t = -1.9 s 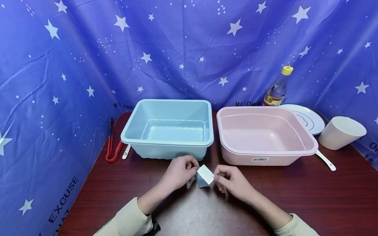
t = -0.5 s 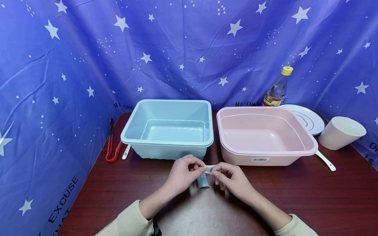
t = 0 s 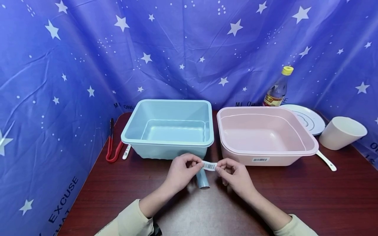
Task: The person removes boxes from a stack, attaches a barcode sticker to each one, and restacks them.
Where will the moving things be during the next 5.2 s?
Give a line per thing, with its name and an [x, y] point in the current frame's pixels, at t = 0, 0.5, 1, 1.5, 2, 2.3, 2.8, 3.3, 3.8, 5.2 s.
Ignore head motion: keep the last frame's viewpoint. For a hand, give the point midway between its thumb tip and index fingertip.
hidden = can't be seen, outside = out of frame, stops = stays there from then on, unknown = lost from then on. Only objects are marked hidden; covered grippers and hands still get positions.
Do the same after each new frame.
white barcode sticker: [209, 166] [205, 164] [194, 164] [182, 163] [174, 159] [172, 157] [170, 154] stops
left hand: [205, 166] [201, 164] [190, 163] [179, 164] [172, 163] [170, 161] [168, 160] stops
right hand: [219, 170] [214, 169] [203, 168] [192, 168] [184, 167] [182, 166] [181, 165] [180, 165] [183, 165] [182, 168]

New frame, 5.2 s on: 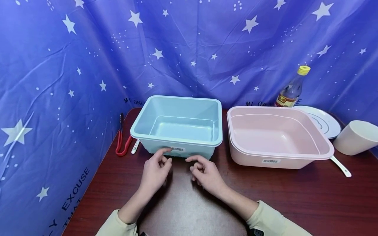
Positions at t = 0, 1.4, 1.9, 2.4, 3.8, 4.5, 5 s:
pink plastic tub: [276, 136] [276, 136] [276, 136] [276, 136] [278, 137] [282, 136] [293, 129]
left hand: [174, 155] [215, 158] [241, 158] [244, 149] [247, 138] [248, 136] [253, 134]
right hand: [191, 165] [236, 140] [276, 127] [316, 123] [325, 142] [329, 140] [348, 138]

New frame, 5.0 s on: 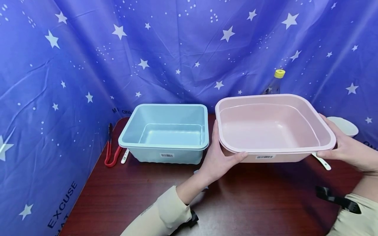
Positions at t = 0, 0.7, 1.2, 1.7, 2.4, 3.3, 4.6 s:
pink plastic tub: [272, 128] [273, 113] [251, 107] [233, 106] [204, 105] [169, 103] [163, 115]
left hand: [234, 135] [223, 124] [203, 113] [188, 108] [162, 106] [127, 106] [128, 117]
right hand: [319, 134] [327, 126] [301, 118] [281, 114] [247, 109] [212, 108] [200, 119]

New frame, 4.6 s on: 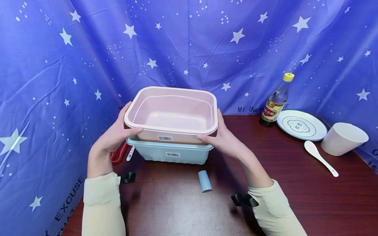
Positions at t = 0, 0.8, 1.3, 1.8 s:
left hand: [137, 115] [142, 126] [143, 128] unknown
right hand: [208, 120] [204, 128] [205, 129] unknown

